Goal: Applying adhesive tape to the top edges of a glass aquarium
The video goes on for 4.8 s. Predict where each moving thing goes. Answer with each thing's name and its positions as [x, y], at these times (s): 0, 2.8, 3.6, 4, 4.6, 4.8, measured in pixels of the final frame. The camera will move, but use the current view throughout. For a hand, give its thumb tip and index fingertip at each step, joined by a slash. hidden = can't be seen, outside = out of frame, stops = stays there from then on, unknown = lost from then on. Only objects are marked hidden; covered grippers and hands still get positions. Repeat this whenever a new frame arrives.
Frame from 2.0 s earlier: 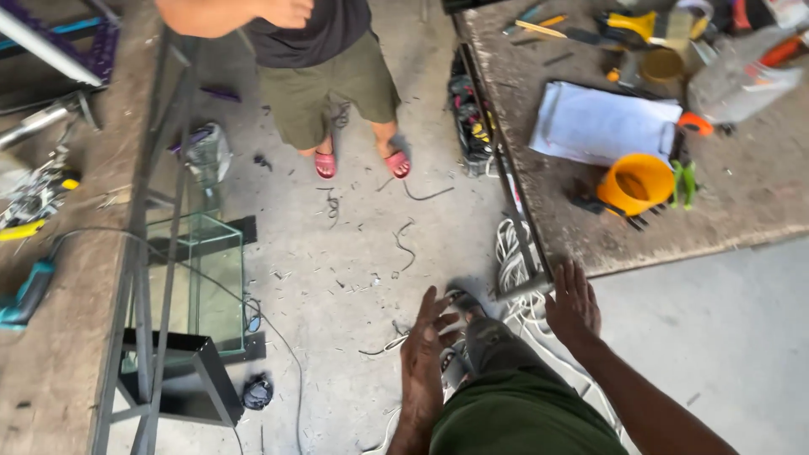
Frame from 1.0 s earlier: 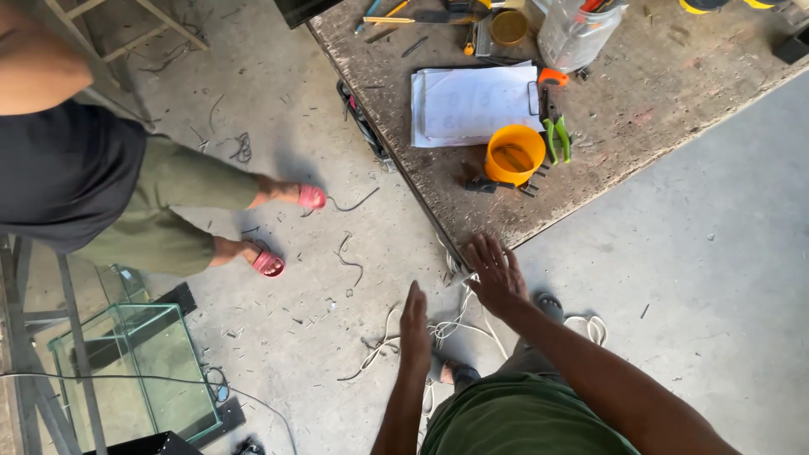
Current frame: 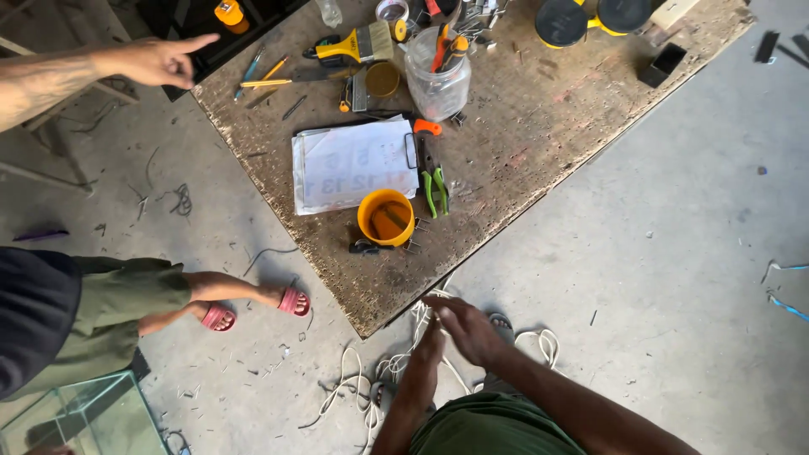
roll of white adhesive tape: [392, 11] outside outside outside outside outside
left hand: [438, 327]/[434, 299] outside outside outside outside outside

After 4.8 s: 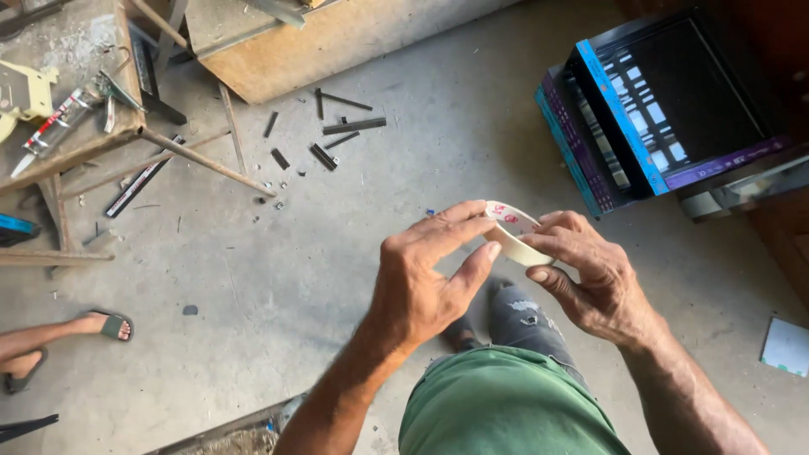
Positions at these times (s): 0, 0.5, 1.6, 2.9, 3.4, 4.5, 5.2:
roll of white adhesive tape: [517, 234] outside outside outside outside outside outside
left hand: [496, 247]/[499, 221] outside outside outside outside outside outside
right hand: [527, 274]/[519, 243] [537, 4]/outside outside outside outside outside outside

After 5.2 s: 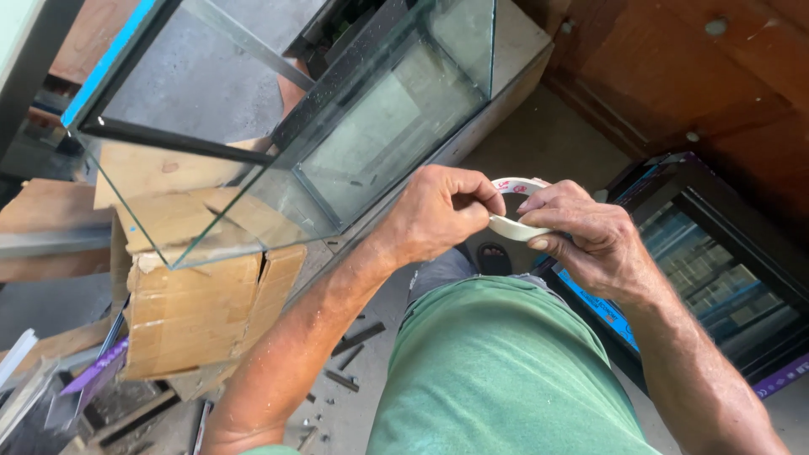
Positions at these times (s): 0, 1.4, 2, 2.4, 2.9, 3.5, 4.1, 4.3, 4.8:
roll of white adhesive tape: [520, 210] [564, 3] outside outside outside outside outside outside outside
left hand: [484, 210]/[504, 210] outside outside outside outside outside outside/[620, 1] [602, 2]/[618, 7] [621, 1]/[640, 5]
right hand: [526, 239]/[516, 223] [579, 54]/[568, 43] outside outside outside outside outside outside outside/[657, 2]

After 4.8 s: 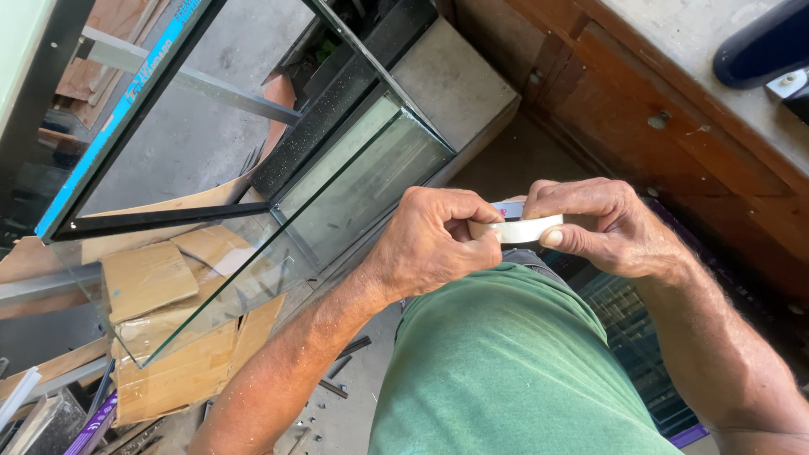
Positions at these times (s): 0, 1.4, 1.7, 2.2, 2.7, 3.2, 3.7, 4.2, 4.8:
roll of white adhesive tape: [516, 224] [517, 224] [519, 225] [520, 228] [514, 233] [517, 228] [537, 193] [532, 193] [539, 192]
left hand: [486, 235]/[504, 236] [487, 237]/[502, 238] [484, 238]/[506, 234] [483, 242]/[504, 242] [488, 250]/[502, 247] [477, 235]/[504, 227] [510, 205]/[506, 193] [490, 201]/[492, 204] [496, 189]/[490, 188]
right hand: [548, 240]/[520, 234] [548, 241]/[518, 234] [547, 238]/[518, 233] [546, 240]/[517, 234] [541, 247]/[511, 235] [544, 243]/[517, 236] [562, 224]/[548, 202] [547, 228]/[529, 211] [564, 215]/[535, 204]

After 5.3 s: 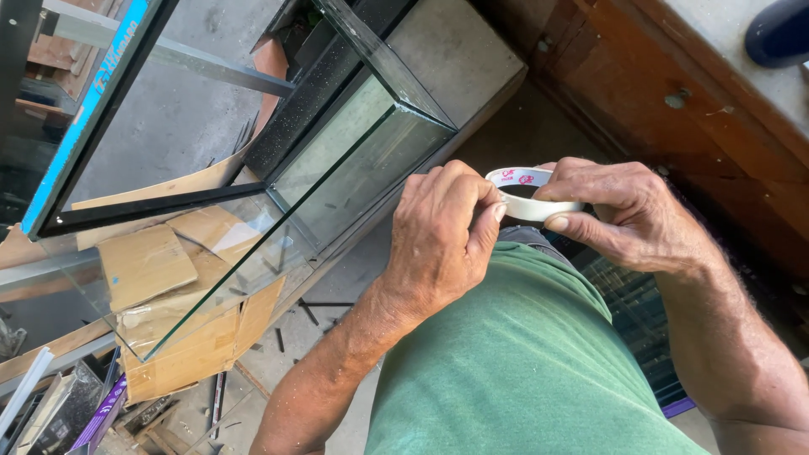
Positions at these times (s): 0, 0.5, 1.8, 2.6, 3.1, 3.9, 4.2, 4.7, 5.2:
roll of white adhesive tape: [533, 195] [534, 202] [433, 258] [479, 119] [466, 11] [441, 10] [437, 2] outside outside
left hand: [500, 201]/[490, 203] [439, 188]/[454, 195] [363, 267]/[368, 257] [451, 143]/[454, 130] [432, 140]/[435, 136] [385, 137]/[390, 141] [382, 131]/[389, 135] [383, 117]/[395, 125] [375, 112]/[391, 119]
right hand: [553, 227]/[527, 210] [574, 226]/[541, 213] [479, 207]/[449, 223] [522, 170]/[504, 164] [466, 68]/[461, 35] [423, 66]/[423, 46] [421, 58]/[422, 38] [425, 49]/[429, 26] [420, 46]/[423, 21]

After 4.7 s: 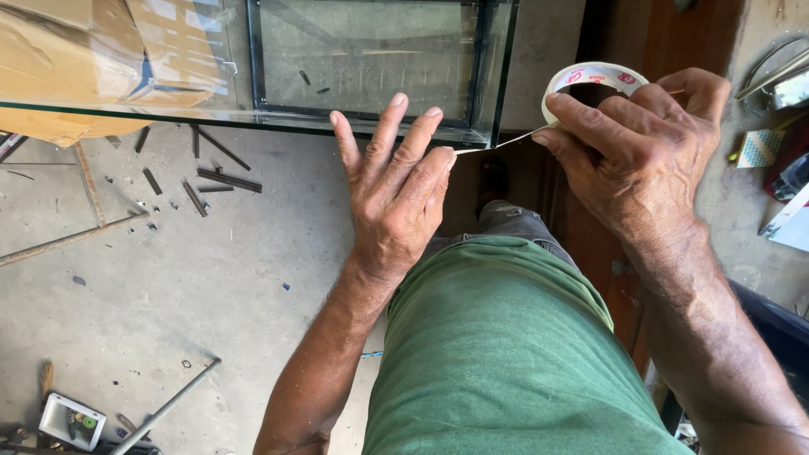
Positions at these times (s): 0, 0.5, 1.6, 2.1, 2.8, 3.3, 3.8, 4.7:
roll of white adhesive tape: [595, 102] [592, 85] [585, 54] [574, 39] [570, 41] [571, 37] [609, 47] [616, 131]
left hand: [448, 149]/[450, 163] [446, 139]/[453, 159] [462, 135]/[433, 144] [454, 135]/[451, 103] [497, 150]/[517, 81] [491, 132]/[523, 89] [495, 135]/[520, 91] [499, 132]/[523, 87]
right hand: [533, 119]/[556, 106] [531, 108]/[555, 94] [507, 83]/[543, 67] [509, 70]/[533, 60] [515, 62]/[526, 59] [517, 65]/[526, 54] [536, 80]/[554, 67] [560, 142]/[573, 136]

